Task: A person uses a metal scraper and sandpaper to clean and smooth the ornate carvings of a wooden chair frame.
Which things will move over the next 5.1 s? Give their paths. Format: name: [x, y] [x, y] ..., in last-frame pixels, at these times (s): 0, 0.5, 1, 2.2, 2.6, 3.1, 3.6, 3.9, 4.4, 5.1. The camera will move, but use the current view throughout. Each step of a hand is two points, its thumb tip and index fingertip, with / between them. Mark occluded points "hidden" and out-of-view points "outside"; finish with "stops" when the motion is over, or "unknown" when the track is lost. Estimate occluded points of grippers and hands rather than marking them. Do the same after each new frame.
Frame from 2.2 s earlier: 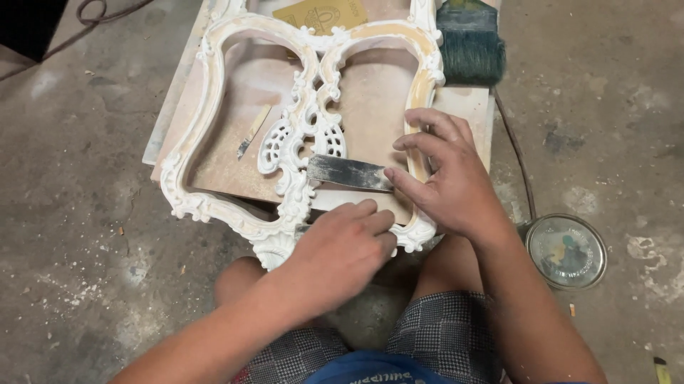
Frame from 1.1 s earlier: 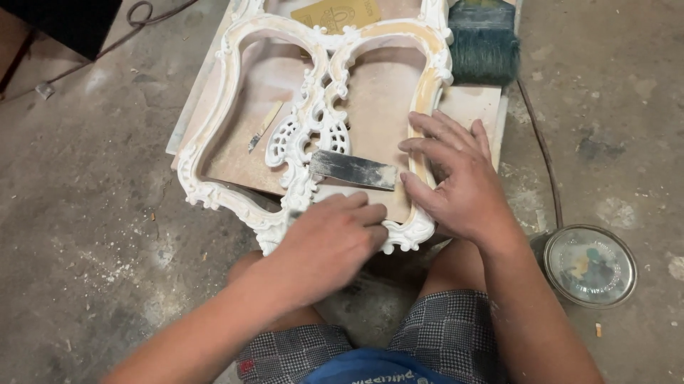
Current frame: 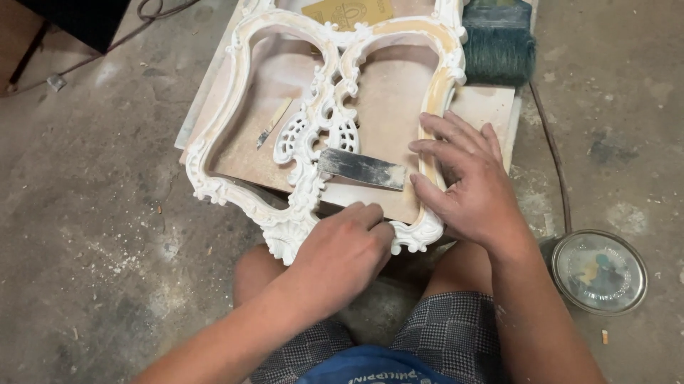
left hand: [386, 242]/[371, 250] [391, 239]/[369, 251] [372, 236]/[361, 242] [367, 245]/[370, 236] [372, 250]/[374, 243] [379, 247]/[379, 241] [374, 253]/[380, 241] [366, 235]/[374, 226] [378, 232]/[385, 226] [377, 230]/[379, 240]

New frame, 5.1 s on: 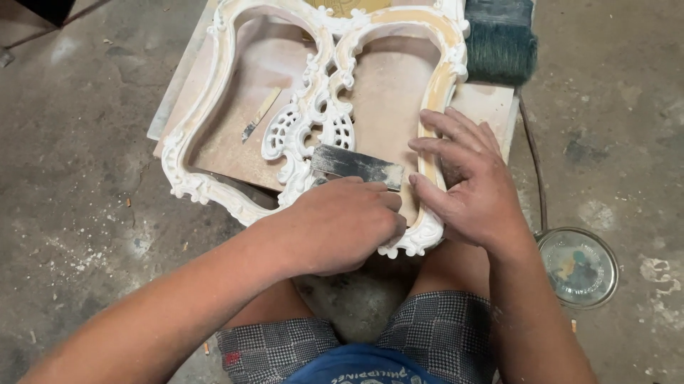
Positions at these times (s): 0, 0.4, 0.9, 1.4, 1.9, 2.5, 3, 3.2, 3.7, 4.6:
dark folded sandpaper strip: hidden hidden hidden hidden [332, 231] [331, 235] [355, 244] [358, 245] [363, 314] [374, 235]
left hand: [375, 233]/[376, 242] [379, 240]/[374, 249] [386, 244]/[375, 249] [386, 243]/[376, 247] [338, 247]/[354, 231] [352, 255]/[365, 239] [371, 262]/[385, 248] [366, 271]/[381, 252] [354, 328]/[366, 311] [275, 191]/[281, 160]
right hand: [414, 177]/[409, 149] [414, 177]/[408, 148] [414, 177]/[408, 148] [414, 175]/[407, 148] [414, 175]/[409, 148] [415, 174]/[408, 147] [415, 175]/[408, 146] [414, 174]/[408, 147] [439, 236]/[451, 206] [370, 243]/[400, 243]

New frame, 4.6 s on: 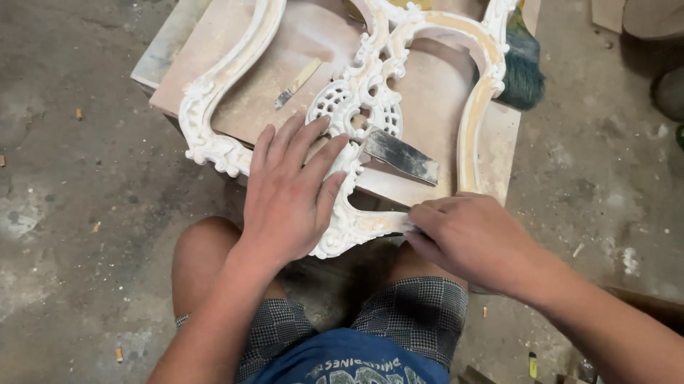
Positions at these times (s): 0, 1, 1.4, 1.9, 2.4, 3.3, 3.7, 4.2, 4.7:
dark folded sandpaper strip: [413, 227] [420, 216] [405, 216] [379, 214] [387, 260] [515, 232] [496, 260] [453, 255] hidden
left hand: [341, 172]/[344, 140] [330, 176]/[344, 158] [331, 179]/[351, 160] [306, 226]/[309, 202] [300, 254]/[307, 211] [300, 245]/[302, 211] [301, 239]/[300, 210] stops
right hand: [410, 234]/[439, 236] [390, 240]/[406, 234] [377, 244]/[390, 233] [355, 234]/[370, 224] [350, 236]/[363, 239] [500, 229]/[519, 233] [474, 263]/[482, 253] [453, 271]/[443, 247] [442, 248]/[430, 238]

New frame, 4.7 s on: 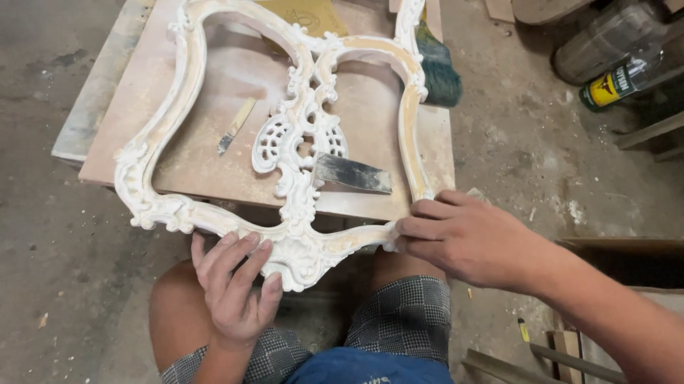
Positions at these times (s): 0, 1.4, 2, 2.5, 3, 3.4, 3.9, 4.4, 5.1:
dark folded sandpaper strip: hidden hidden hidden hidden hidden hidden hidden [450, 207] [470, 251]
left hand: [276, 274]/[268, 246] [277, 274]/[270, 245] [278, 274]/[270, 245] [276, 273]/[269, 245] [276, 274]/[269, 245] [276, 272]/[269, 244] [275, 272]/[268, 245] [277, 270]/[269, 244] [419, 291]/[411, 266]
right hand: [410, 249]/[397, 241] [423, 249]/[409, 244] [407, 254]/[394, 243] [420, 250]/[401, 237] [417, 246]/[403, 239] [417, 252]/[405, 244] [419, 238]/[395, 225] [470, 218]/[453, 202] [476, 235]/[473, 214]

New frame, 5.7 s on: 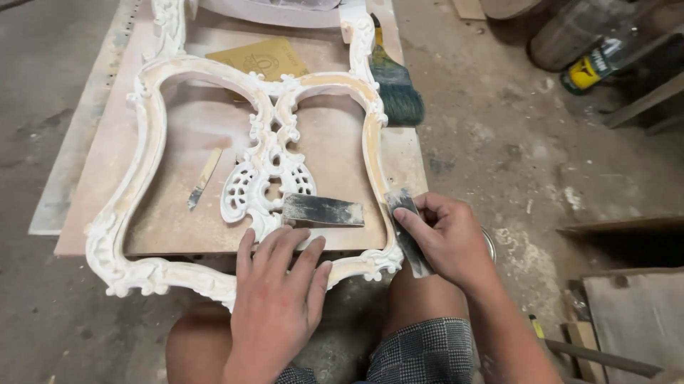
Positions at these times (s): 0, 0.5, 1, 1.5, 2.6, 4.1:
dark folded sandpaper strip: [409, 235] [403, 231] [399, 228] [400, 235] [407, 249] [400, 247]
right hand: [398, 211]/[407, 226] [392, 207]/[412, 228] [389, 209]/[405, 229] [388, 211]/[400, 232] [398, 221]/[413, 245] [390, 221]/[403, 242]

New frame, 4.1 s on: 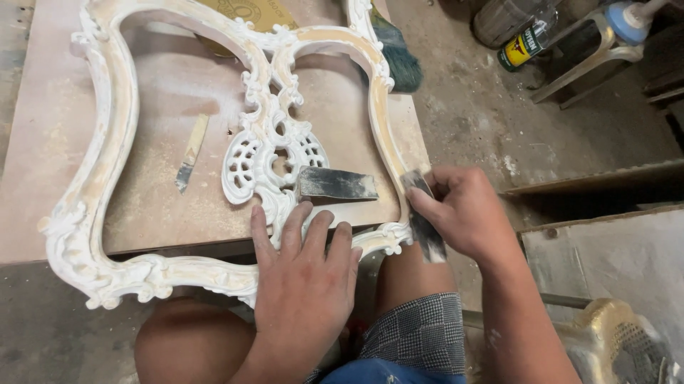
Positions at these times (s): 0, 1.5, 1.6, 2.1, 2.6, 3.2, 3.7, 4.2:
dark folded sandpaper strip: [424, 218] [470, 267] [500, 253] [482, 214] [435, 253] [413, 220] [422, 216] [439, 220]
left hand: [357, 247]/[343, 230] [361, 243]/[349, 223] [365, 244]/[356, 221] [434, 269]/[426, 245] [438, 250]/[429, 247] [430, 217]/[413, 234] [427, 211]/[418, 229] [445, 212]/[435, 231]
right hand: [411, 191]/[428, 212] [444, 232]/[449, 242] [480, 226]/[484, 236] [496, 218]/[503, 219] [465, 271]/[455, 269] [462, 124]/[460, 119] [408, 124]/[408, 95] [413, 121]/[414, 100]

